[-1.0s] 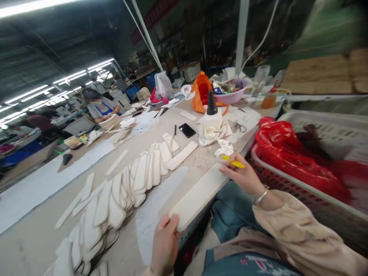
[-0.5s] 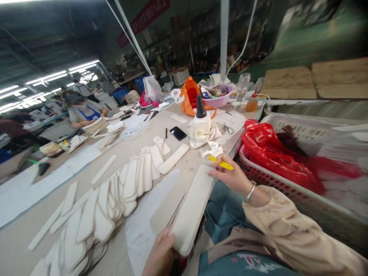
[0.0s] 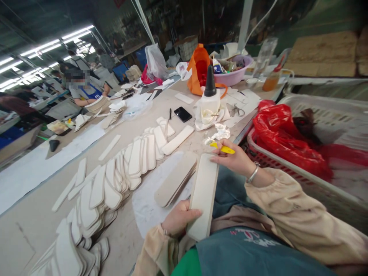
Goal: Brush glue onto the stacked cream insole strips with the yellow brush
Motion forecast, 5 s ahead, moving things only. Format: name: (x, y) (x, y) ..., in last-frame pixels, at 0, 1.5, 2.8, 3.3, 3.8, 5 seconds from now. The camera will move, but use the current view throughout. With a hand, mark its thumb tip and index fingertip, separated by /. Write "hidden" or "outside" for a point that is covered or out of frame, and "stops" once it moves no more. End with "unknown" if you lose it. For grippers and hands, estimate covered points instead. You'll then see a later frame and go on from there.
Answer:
yellow glue brush: (222, 148) (213, 160) (210, 109) (214, 106) (212, 127) (190, 162)
cream insole strip with white layer: (204, 196) (131, 159) stops
left hand: (203, 212)/(207, 212) (125, 167)/(121, 166) unknown
right hand: (211, 160)/(220, 150) (209, 167)/(213, 168) (205, 109)/(208, 111) (213, 100)/(215, 105) (215, 122)/(216, 131) (187, 161)/(186, 161)

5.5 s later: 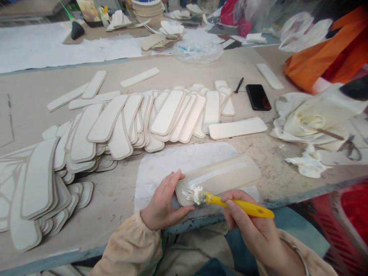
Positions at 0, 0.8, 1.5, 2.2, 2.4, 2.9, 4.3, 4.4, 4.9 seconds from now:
yellow glue brush: (230, 204) (235, 211) (257, 191) (232, 206) (264, 209) (246, 222) (225, 210) (237, 208) (238, 206)
right hand: (230, 204)/(223, 201) (235, 214)/(227, 213) (257, 189)/(249, 188) (231, 217)/(226, 214) (259, 215)/(254, 210) (248, 229)/(241, 231) (227, 217)/(220, 220) (236, 210)/(229, 213) (235, 210)/(225, 211)

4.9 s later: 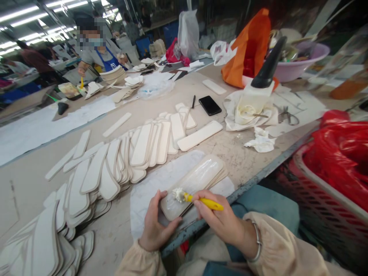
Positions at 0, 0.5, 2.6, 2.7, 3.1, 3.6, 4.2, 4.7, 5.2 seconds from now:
yellow glue brush: (198, 200) (239, 177) hidden (244, 169) (245, 171) (247, 171) (247, 172) (257, 176) (248, 161)
white liner strip: (200, 136) (200, 136) (200, 136) (200, 136) (201, 135) (201, 134) (201, 134) (217, 191) (202, 186)
left hand: (176, 216)/(158, 191) (174, 213)/(161, 192) (178, 154)/(175, 144) (180, 149)/(178, 140) (187, 151)/(186, 145) (185, 148)/(185, 143) (185, 140)/(184, 136) (179, 220)/(185, 216) (169, 202)/(165, 194)
right hand: (195, 204)/(191, 208) (234, 180)/(228, 178) unknown

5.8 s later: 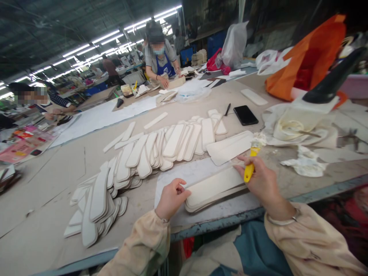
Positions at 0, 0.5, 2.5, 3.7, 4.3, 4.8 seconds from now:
yellow glue brush: (251, 163) (233, 173) (340, 193) (326, 191) (316, 175) (308, 177)
cream insole base strip: (217, 189) (217, 189) (300, 269) (284, 266) (270, 252) (269, 254)
white liner strip: (216, 186) (210, 189) (282, 252) (275, 253) (264, 240) (264, 245)
left hand: (189, 192)/(186, 186) (190, 191)/(187, 187) (252, 270)/(257, 259) outside outside/(262, 258) outside/(252, 255)
right hand: (236, 166)/(244, 164) (229, 182)/(226, 182) (307, 192)/(321, 191) (296, 184)/(312, 190) (288, 177)/(305, 180) (283, 174)/(300, 178)

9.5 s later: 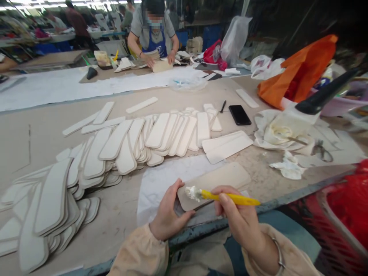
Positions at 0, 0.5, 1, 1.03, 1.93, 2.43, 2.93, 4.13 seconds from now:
yellow glue brush: (221, 198) (243, 177) (234, 200) (230, 206) (223, 191) (269, 174) (260, 189) (260, 182)
left hand: (191, 210)/(179, 180) (190, 207)/(179, 179) (191, 207)/(180, 180) (192, 207)/(180, 180) (190, 207)/(180, 181) (191, 206)/(181, 181) (189, 206)/(181, 181) (190, 207)/(184, 186)
right hand: (221, 196)/(213, 194) (241, 171)/(241, 190) (230, 199)/(227, 197) (224, 204)/(222, 202) (231, 183)/(229, 203) (262, 174)/(256, 173) (248, 192)/(246, 187) (259, 181)/(249, 192)

